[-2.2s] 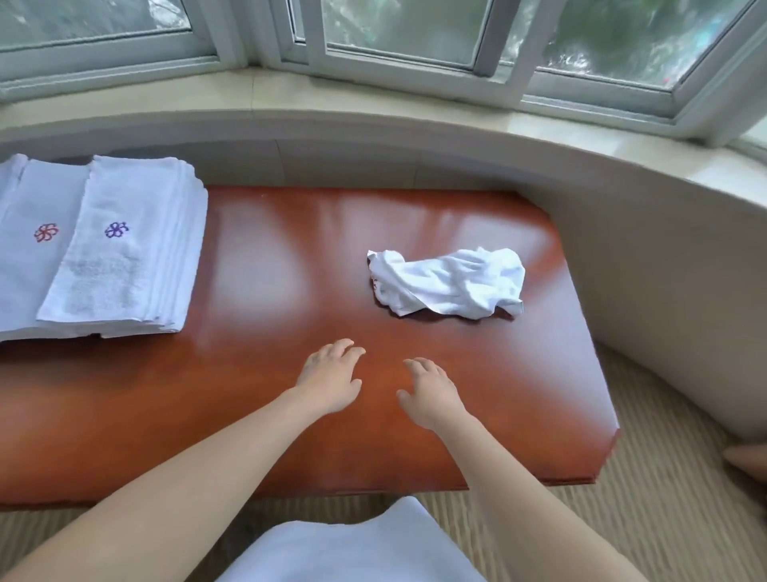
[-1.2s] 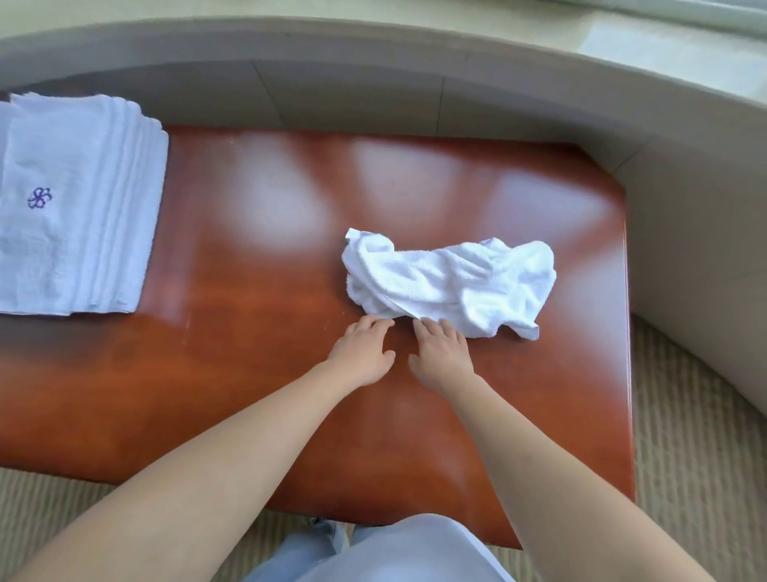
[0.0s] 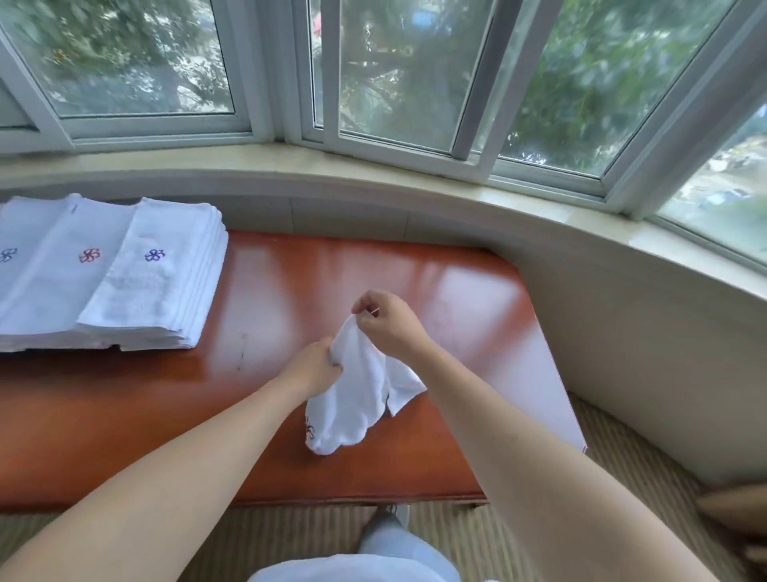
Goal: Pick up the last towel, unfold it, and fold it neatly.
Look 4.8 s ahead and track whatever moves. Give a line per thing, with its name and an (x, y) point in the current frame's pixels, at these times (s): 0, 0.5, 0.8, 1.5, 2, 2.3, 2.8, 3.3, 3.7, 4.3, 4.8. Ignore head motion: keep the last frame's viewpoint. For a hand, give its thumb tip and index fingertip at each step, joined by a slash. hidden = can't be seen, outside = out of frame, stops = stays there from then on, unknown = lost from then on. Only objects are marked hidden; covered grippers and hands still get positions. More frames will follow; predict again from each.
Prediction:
white towel with red flower emblem: (357, 384) (342, 339) (382, 348) (375, 331) (361, 335) (359, 335) (366, 322) (377, 241) (391, 250) (376, 250) (378, 293)
left hand: (335, 364)/(337, 348) (310, 269)/(309, 248) (365, 317)/(356, 290) (350, 347)/(335, 332) (313, 361)/(296, 363) (320, 360)/(317, 366) (316, 296)/(314, 301) (291, 197)/(286, 206) (253, 189)/(256, 199) (231, 207)/(240, 202) (267, 274)/(252, 276)
right hand: (367, 317)/(354, 316) (429, 263)/(421, 251) (452, 300)/(444, 289) (420, 329)/(412, 326) (425, 328)/(428, 322) (424, 331)/(427, 327) (404, 279)/(398, 282) (427, 195)/(422, 199) (453, 176)/(450, 177) (461, 190)/(450, 179) (441, 225)/(449, 233)

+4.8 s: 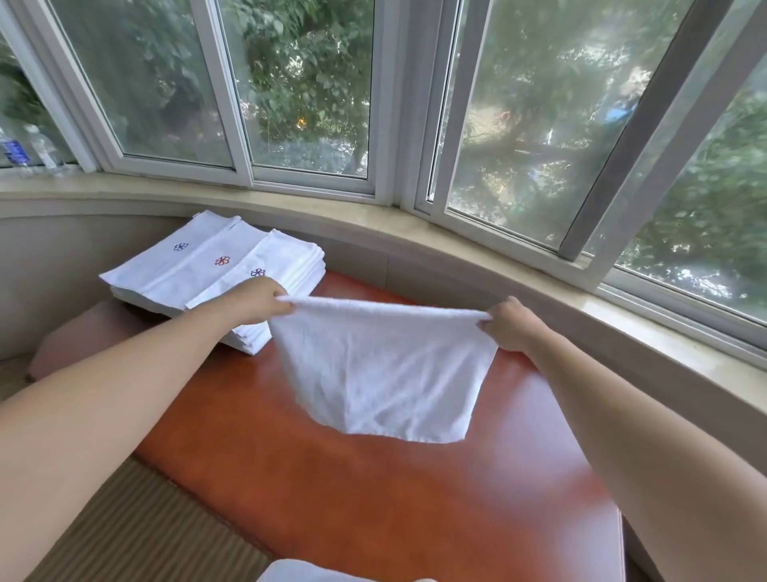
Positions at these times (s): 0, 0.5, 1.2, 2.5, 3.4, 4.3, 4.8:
white towel with red flower emblem: (383, 366) (376, 390) (377, 452) (378, 436) (376, 444) (378, 448) (381, 401)
left hand: (289, 313)/(269, 310) (267, 383)/(263, 386) (293, 389)/(289, 373) (292, 445)/(293, 441) (279, 516)/(277, 520) (279, 523)/(275, 521) (284, 387)/(291, 381)
right hand: (481, 320)/(491, 330) (487, 388)/(475, 390) (452, 415)/(457, 398) (469, 458)/(469, 457) (461, 528)/(458, 532) (468, 535)/(469, 538) (484, 401)/(483, 400)

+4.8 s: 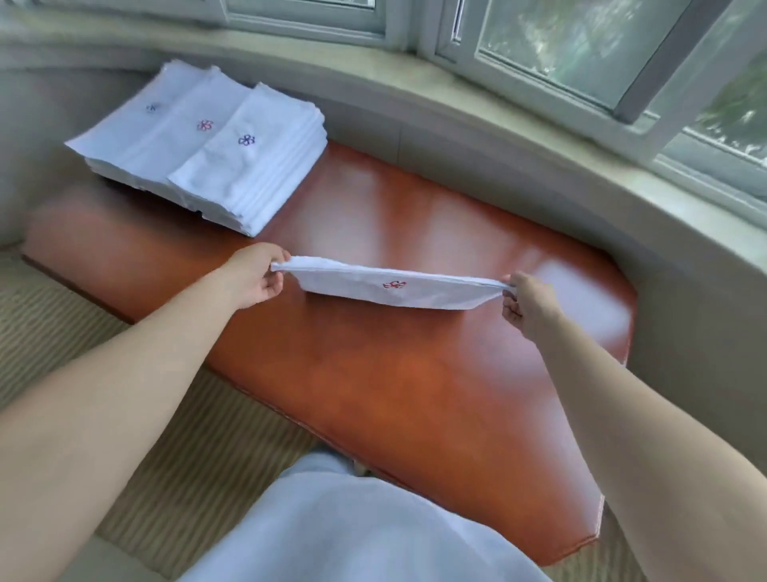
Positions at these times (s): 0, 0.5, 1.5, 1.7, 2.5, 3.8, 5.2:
white towel with red flower emblem: (389, 286) (386, 346) (383, 352) (382, 354) (385, 320) (386, 313) (387, 320)
left hand: (283, 270)/(290, 263) (264, 254)/(267, 252) (290, 398)/(289, 398) (281, 424)/(288, 409) (303, 293)/(303, 300) (317, 281)/(315, 265) (345, 318)/(350, 297)
right hand: (503, 288)/(501, 286) (521, 268)/(519, 274) (479, 422)/(474, 423) (478, 443)/(470, 432) (481, 324)/(476, 328) (464, 298)/(471, 291) (434, 328)/(440, 307)

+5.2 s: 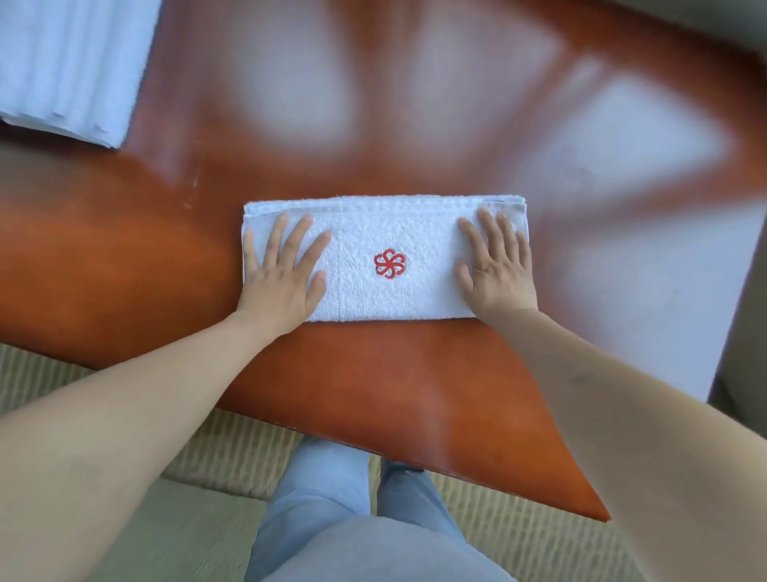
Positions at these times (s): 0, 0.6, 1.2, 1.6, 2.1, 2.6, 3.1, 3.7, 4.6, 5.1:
white towel with red flower emblem: (386, 258) (389, 252) (398, 263) (435, 241) (244, 274) hidden hidden hidden hidden outside
left hand: (319, 271)/(320, 231) (461, 241)/(470, 208) (504, 198)/(518, 207) (469, 100)/(481, 103) outside unknown
right hand: (463, 262)/(468, 221) (523, 304)/(511, 296) (524, 311)/(528, 307) (598, 212)/(591, 185) unknown

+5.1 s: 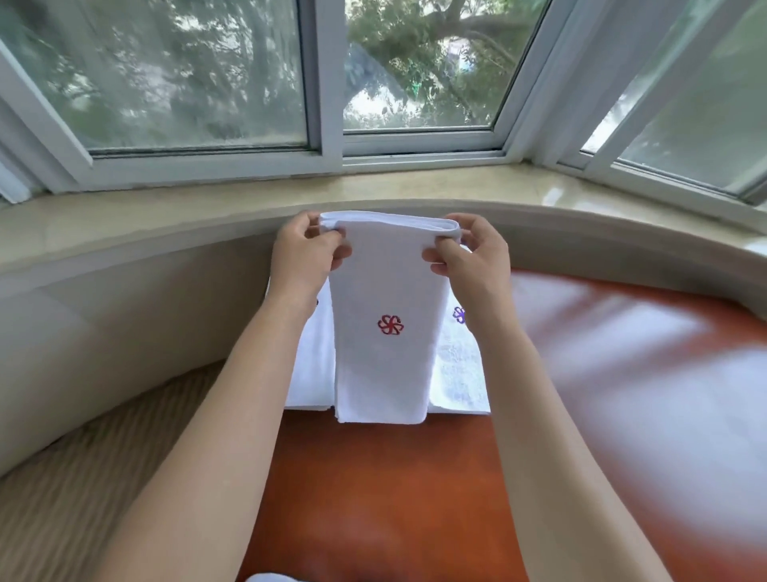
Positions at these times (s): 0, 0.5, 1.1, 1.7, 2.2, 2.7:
white towel with red flower emblem: (387, 320) (390, 300) (385, 313) stops
left hand: (339, 233)/(338, 226) (346, 238)/(350, 231) (356, 233)/(353, 229) (380, 287)/(380, 265) (356, 374)/(357, 344) (350, 426)/(349, 381)
right hand: (446, 238)/(443, 226) (422, 236)/(416, 223) (407, 242)/(406, 232) (399, 283)/(395, 256) (402, 371)/(410, 343) (405, 431)/(408, 386)

